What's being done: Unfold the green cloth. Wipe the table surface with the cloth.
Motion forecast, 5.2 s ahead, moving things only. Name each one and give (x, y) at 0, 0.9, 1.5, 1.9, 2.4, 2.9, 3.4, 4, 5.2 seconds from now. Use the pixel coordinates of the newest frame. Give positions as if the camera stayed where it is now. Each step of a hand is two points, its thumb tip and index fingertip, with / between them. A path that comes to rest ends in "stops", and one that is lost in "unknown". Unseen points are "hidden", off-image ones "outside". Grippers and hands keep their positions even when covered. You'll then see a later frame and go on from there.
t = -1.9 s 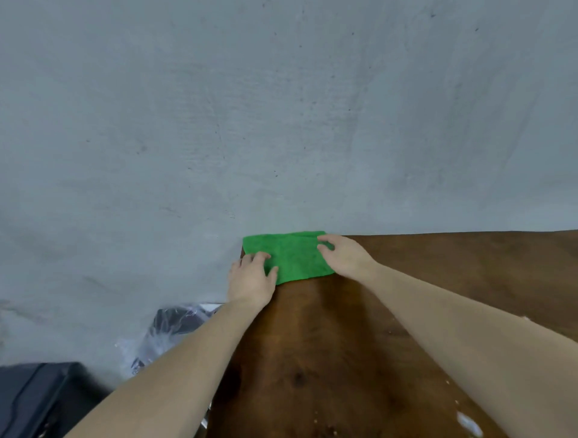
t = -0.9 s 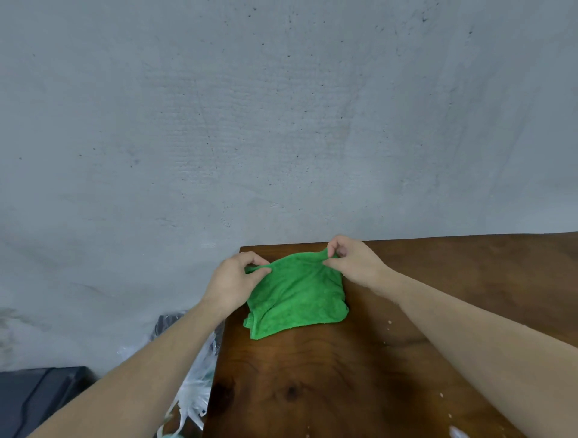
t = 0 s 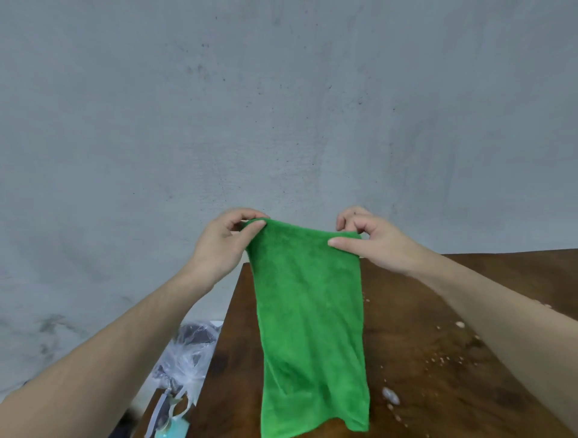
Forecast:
green cloth: (312, 325) (319, 315) (344, 354) (333, 357) (317, 330) (269, 284) (267, 288) (268, 326) outside
left hand: (261, 221)/(268, 219) (251, 211)/(260, 216) (266, 274)/(268, 278) (279, 334)/(279, 322) (211, 356)/(215, 343) (210, 353)/(218, 339) (212, 353)/(219, 340) (197, 383)/(210, 387) outside
right hand: (328, 242)/(353, 242) (431, 304)/(424, 305) (395, 293)/(393, 291) (329, 344)/(326, 311) (275, 329)/(282, 302) (242, 274)/(249, 260) (234, 288)/(235, 271) (212, 355)/(211, 329) outside

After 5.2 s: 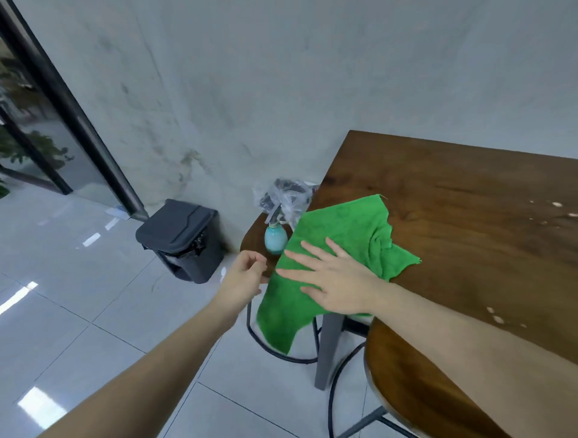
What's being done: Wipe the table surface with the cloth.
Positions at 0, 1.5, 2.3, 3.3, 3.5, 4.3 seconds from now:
green cloth: (332, 257) (398, 168) (428, 153) (462, 268) (471, 291) (533, 308)
left hand: (261, 261)/(266, 261) (372, 178)/(366, 174) (375, 178)/(369, 172) (388, 261)/(393, 254) (393, 267)/(397, 265) (449, 253)/(447, 248)
right hand: (302, 287)/(278, 267) (385, 165)/(379, 157) (410, 150)/(406, 142) (421, 280)/(414, 250) (437, 316)/(419, 287) (526, 322)/(493, 288)

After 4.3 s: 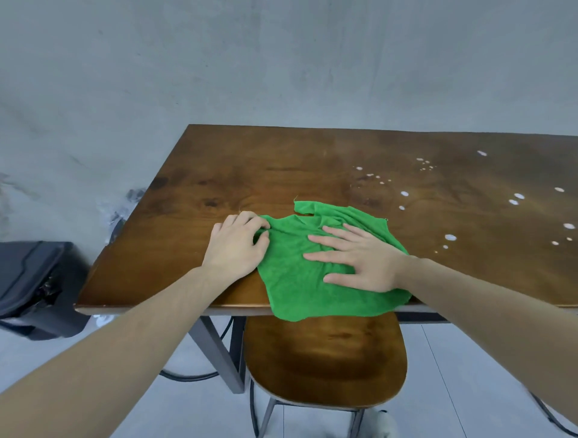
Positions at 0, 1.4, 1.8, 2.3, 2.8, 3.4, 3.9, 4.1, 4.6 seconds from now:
green cloth: (330, 260) (351, 142) (361, 145) (400, 209) (446, 267) (452, 246) (404, 166) (396, 153) (411, 144)
left hand: (266, 230)/(268, 225) (309, 169)/(297, 163) (306, 171)/(297, 167) (347, 217)/(342, 219) (387, 258)/(379, 261) (398, 228)/(393, 229) (394, 176)/(385, 164) (396, 172)/(386, 164) (404, 170)/(390, 165)
right hand: (325, 275)/(303, 252) (344, 142)/(334, 133) (349, 150)/(342, 141) (375, 228)/(360, 206) (453, 289)/(424, 261) (441, 253)/(412, 230) (394, 169)/(377, 159) (390, 153)/(374, 145) (403, 142)/(390, 135)

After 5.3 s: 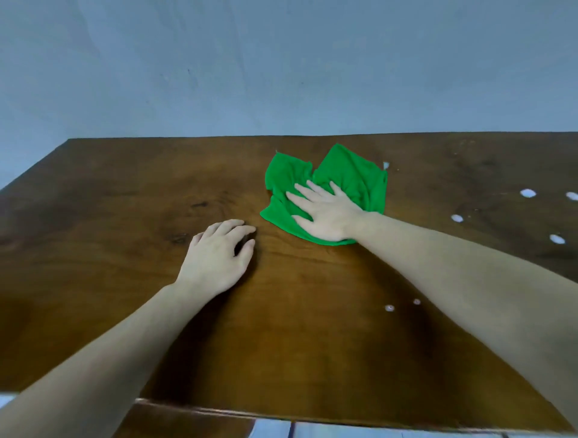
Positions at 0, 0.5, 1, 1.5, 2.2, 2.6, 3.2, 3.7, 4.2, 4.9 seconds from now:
green cloth: (327, 194) (312, 337) (332, 374) (374, 295) (361, 150) (390, 149) (395, 212) (455, 371) (473, 402) (461, 219)
left hand: (253, 237)/(255, 226) (231, 321)/(232, 320) (255, 339)/(258, 319) (303, 277)/(308, 258) (337, 191)/(330, 178) (337, 190)/(329, 179) (349, 238)/(344, 226) (373, 332)/(370, 306) (399, 326)/(392, 304) (417, 201)/(410, 198)
right hand: (293, 216)/(288, 192) (285, 391)/(271, 357) (324, 435)/(296, 381) (361, 311)/(342, 272) (352, 153)/(344, 142) (379, 150)/(375, 139) (367, 237)/(355, 212) outside/(394, 374) outside/(428, 377) (450, 220)/(425, 198)

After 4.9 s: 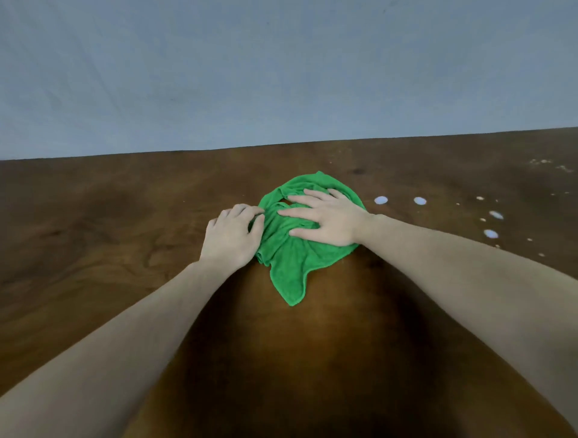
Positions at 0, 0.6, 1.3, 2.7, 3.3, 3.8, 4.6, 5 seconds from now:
green cloth: (307, 228) (299, 166) (335, 186) (421, 383) (385, 209) (360, 160) (408, 179) (453, 261)
left hand: (260, 214)/(264, 210) (274, 189)/(268, 179) (291, 212)/(289, 210) (342, 326)/(337, 312) (354, 205)/(348, 198) (359, 181)/(349, 170) (380, 201)/(373, 199) (418, 272)/(408, 276)
right hand: (292, 230)/(280, 209) (290, 163)/(280, 153) (322, 205)/(312, 184) (433, 407)/(388, 356) (376, 209)/(354, 196) (352, 155)/(338, 147) (398, 191)/(383, 176) (439, 289)/(414, 256)

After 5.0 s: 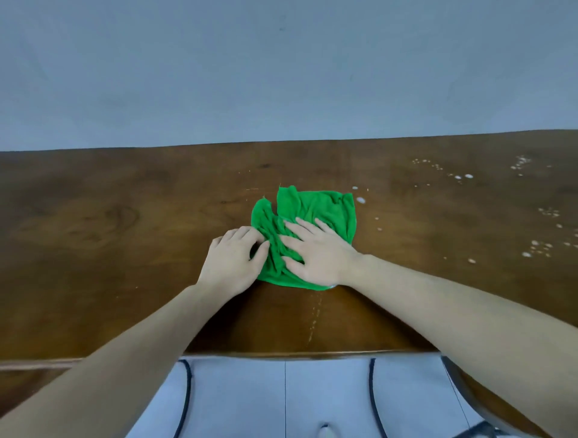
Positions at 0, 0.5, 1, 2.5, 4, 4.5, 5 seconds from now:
green cloth: (304, 237) (299, 290) (335, 319) (327, 155) (412, 304) (466, 316) (408, 226)
left hand: (266, 242)/(265, 247) (252, 280)/(251, 289) (277, 283)/(273, 293) (307, 177)/(304, 169) (338, 319)/(344, 301) (377, 286)/(376, 277) (374, 207)/(373, 205)
right hand: (283, 256)/(279, 233) (265, 321)/(270, 284) (340, 356)/(320, 309) (331, 151)/(324, 145) (391, 315)/(391, 271) (446, 327)/(424, 277) (394, 202)/(385, 185)

